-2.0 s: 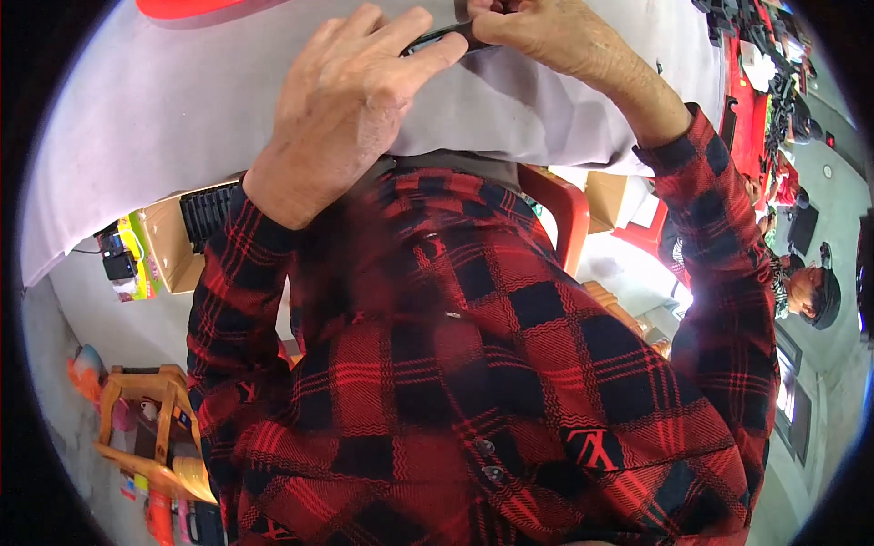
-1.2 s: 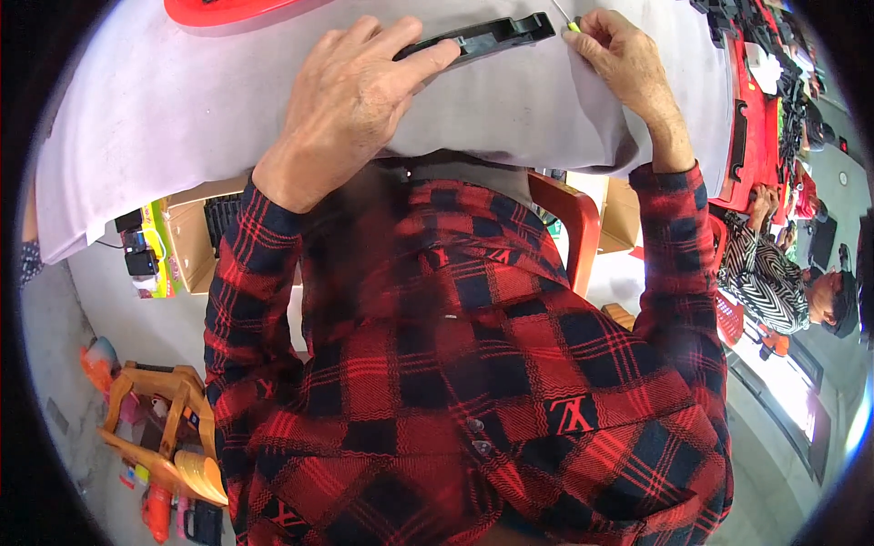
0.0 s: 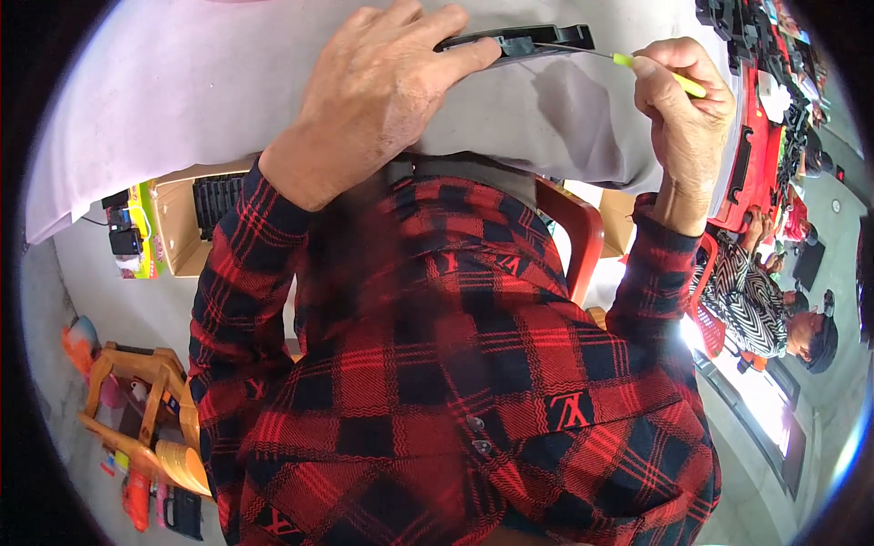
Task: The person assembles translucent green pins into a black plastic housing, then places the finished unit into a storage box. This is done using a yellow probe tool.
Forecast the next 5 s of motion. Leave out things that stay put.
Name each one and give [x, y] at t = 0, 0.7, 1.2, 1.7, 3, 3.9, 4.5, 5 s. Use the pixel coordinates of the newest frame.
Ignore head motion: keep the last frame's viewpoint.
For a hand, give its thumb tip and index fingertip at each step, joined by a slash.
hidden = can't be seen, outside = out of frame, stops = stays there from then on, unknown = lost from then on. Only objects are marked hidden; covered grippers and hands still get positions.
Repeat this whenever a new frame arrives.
black plastic housing: [508, 44] [509, 42] [504, 42] [505, 43] [503, 43] [490, 42] [497, 42] [499, 45]
yellow probe tool: [628, 61] [596, 25] [589, 23] [580, 26] hidden hidden hidden hidden
left hand: [440, 78]/[481, 46] [477, 63]/[517, 42] [474, 63]/[514, 40] [477, 65]/[517, 41] [428, 78]/[484, 43] [458, 70]/[498, 51] [473, 67]/[508, 47] [436, 80]/[493, 45]
right hand: [646, 61]/[643, 58] [629, 14]/[606, 28] [681, 42]/[651, 35] [584, 15]/[581, 24] outside/[664, 15] [503, 35]/[497, 29] [513, 35]/[506, 32] [510, 42]/[515, 39]

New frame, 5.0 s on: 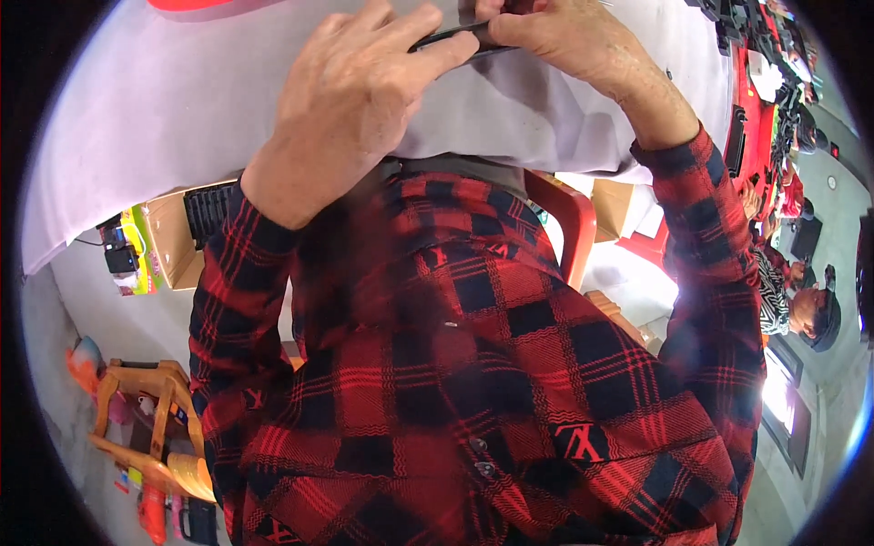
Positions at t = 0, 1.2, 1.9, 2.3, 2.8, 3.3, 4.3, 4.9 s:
black plastic housing: [478, 38] [470, 40] [472, 41] [466, 35] [420, 49] [427, 42] [426, 45] [439, 25]
left hand: [417, 78]/[472, 39] [412, 81]/[471, 49] [407, 80]/[466, 47] [412, 68]/[452, 36] [399, 86]/[405, 45] [380, 80]/[401, 44] [386, 83]/[405, 46] [380, 64]/[384, 32]
right hand: [490, 35]/[494, 32] [488, 38]/[485, 34] [479, 30]/[493, 36] [469, 29]/[479, 30] [452, 33]/[472, 28] [453, 33]/[475, 26] [450, 32]/[474, 26] outside

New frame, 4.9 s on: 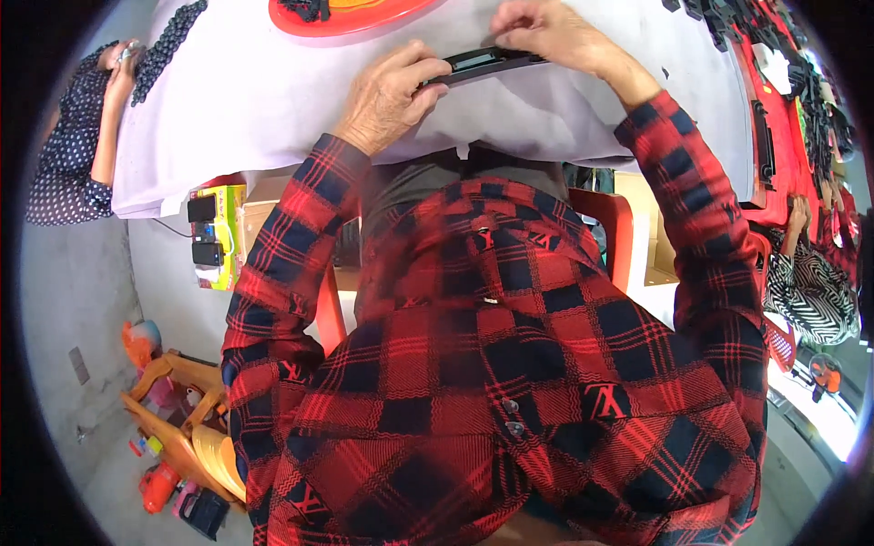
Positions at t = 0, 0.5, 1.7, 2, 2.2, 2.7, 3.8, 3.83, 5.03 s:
black plastic housing: [478, 63] [493, 61] [499, 60] [500, 60] [497, 61] [496, 64] [483, 66] [477, 66] [462, 71]
left hand: [441, 90]/[441, 67] [468, 89]/[478, 64] [467, 80]/[483, 60] [482, 75]/[499, 56] [469, 81]/[482, 60] [467, 87]/[478, 64] [458, 88]/[463, 28] [455, 90]/[461, 25] [453, 96]/[453, 36]
right hand: [496, 41]/[495, 43] [510, 74]/[496, 65] [528, 74]/[499, 59] [528, 72]/[502, 58] [526, 74]/[501, 60] [527, 77]/[503, 64] [547, 62]/[529, 50] [535, 61]/[518, 52] [476, 74]/[468, 61]

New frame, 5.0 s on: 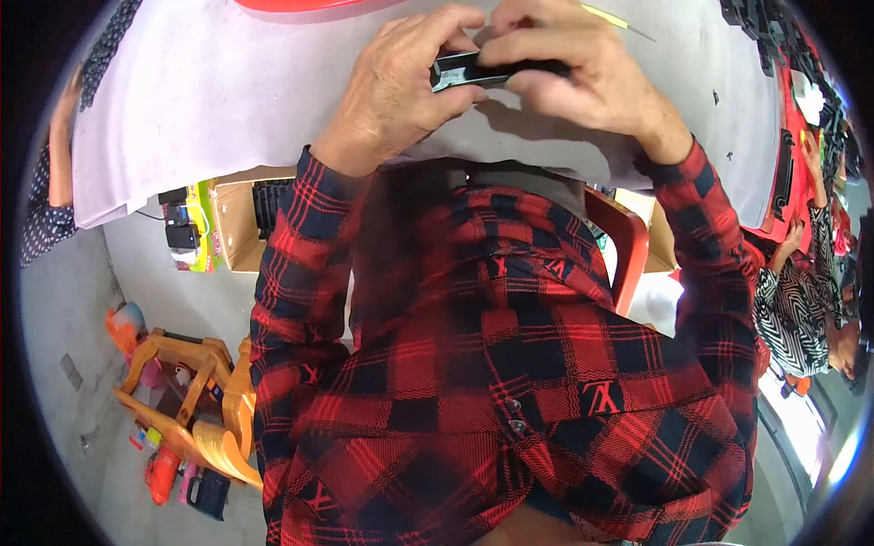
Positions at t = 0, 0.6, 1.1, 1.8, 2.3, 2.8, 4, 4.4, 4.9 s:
black plastic housing: [497, 68] [530, 61] [526, 59] [546, 51] [541, 54] stops
left hand: [477, 92]/[488, 15] [489, 91]/[499, 46] [491, 90]/[495, 46] [498, 96]/[526, 59] [500, 87]/[538, 57] [494, 85]/[531, 63] [486, 93]/[527, 62] stops
right hand: [520, 83]/[511, 60] [537, 97]/[542, 60] [542, 97]/[542, 53] [584, 46]/[581, 35] [555, 53]/[547, 53] [548, 55]/[547, 56] stops

